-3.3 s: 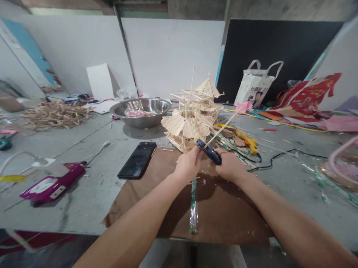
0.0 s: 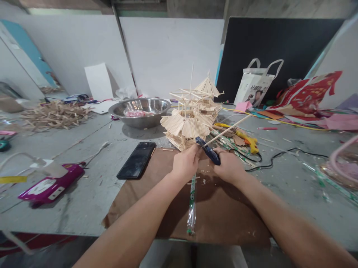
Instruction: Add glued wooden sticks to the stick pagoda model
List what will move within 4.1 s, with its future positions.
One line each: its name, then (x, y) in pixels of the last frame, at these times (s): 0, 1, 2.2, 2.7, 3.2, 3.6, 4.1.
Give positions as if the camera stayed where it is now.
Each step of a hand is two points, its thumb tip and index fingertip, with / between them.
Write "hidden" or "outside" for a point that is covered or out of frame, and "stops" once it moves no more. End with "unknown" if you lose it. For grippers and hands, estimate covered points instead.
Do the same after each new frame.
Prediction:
left hand: (200, 153)/(200, 152) (207, 151)/(204, 161) (205, 149)/(206, 158) (200, 153)/(203, 153) (204, 148)/(207, 154) (207, 150)/(205, 159) (205, 151)/(207, 157)
right hand: (211, 161)/(211, 156) (211, 162)/(208, 151) (214, 161)/(211, 155) (211, 161)/(210, 152) (211, 161)/(208, 149) (211, 162)/(209, 150) (214, 162)/(212, 156)

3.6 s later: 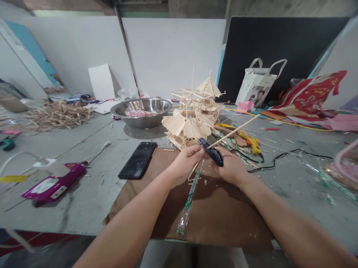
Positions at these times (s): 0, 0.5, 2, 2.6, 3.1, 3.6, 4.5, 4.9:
bunch of short wooden sticks: (194, 171) (198, 164) stops
left hand: (208, 150)/(206, 159) (207, 151)/(209, 157) (201, 151)/(205, 153) (197, 150)/(202, 150) (198, 152)/(201, 150) (200, 152)/(201, 153) (202, 152)/(204, 152) (202, 152)/(204, 152)

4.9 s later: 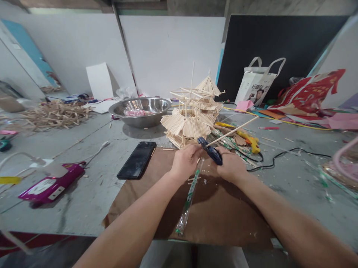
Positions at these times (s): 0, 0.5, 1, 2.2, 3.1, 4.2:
long thin wooden stick: (231, 132) (229, 132) (231, 133) (230, 132) (236, 138) (232, 134)

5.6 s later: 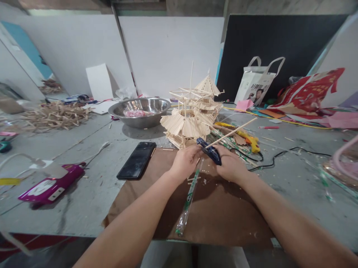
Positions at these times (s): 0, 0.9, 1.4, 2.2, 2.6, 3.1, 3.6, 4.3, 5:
blue ratchet cutter: (210, 152) (218, 152) (217, 157) (209, 157) stops
long thin wooden stick: (225, 138) (224, 139) (224, 144) (223, 152) (223, 152) (223, 155) (231, 149) (235, 142) hidden
left hand: (201, 152)/(206, 152) (201, 152)/(202, 154) (201, 153)/(202, 154) (207, 158)/(203, 159) (206, 157)/(203, 160) (206, 158)/(202, 160) (205, 154)/(202, 159) (204, 155)/(204, 155) (205, 156)/(205, 157)
right hand: (214, 161)/(210, 147) (223, 162)/(216, 149) (214, 160)/(217, 153) (211, 157)/(211, 158) (211, 157)/(214, 160) (211, 158)/(214, 161) (218, 150)/(218, 152) (222, 147)/(221, 147) (222, 148)/(218, 145)

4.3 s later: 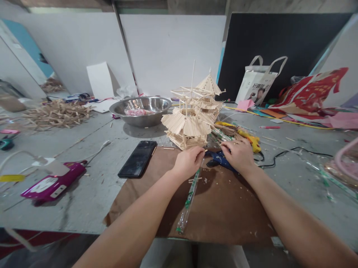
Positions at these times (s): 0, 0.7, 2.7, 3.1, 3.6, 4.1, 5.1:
blue ratchet cutter: (219, 159) (219, 159) hidden (214, 153) (215, 159) (213, 156) (216, 158)
clear and green plastic wrapper: (189, 198) (189, 198) (189, 198) (189, 198) (189, 198) (189, 198) (205, 174)
bunch of short wooden sticks: hidden hidden hidden (194, 170) (193, 173) (193, 173) (180, 160)
right hand: (223, 146)/(221, 146) (223, 147)/(219, 145) (222, 151)/(212, 154) (232, 213)/(212, 187) (220, 178)/(210, 164) (223, 171)/(216, 166) (216, 166)/(211, 158)

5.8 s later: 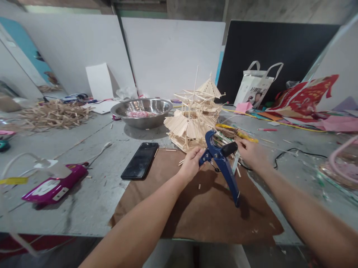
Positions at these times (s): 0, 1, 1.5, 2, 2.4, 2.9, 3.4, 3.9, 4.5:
blue ratchet cutter: (220, 159) (220, 159) (221, 157) (225, 160) (227, 160) (226, 150) (218, 154) stops
clear and green plastic wrapper: (235, 162) (276, 182) (313, 199) stops

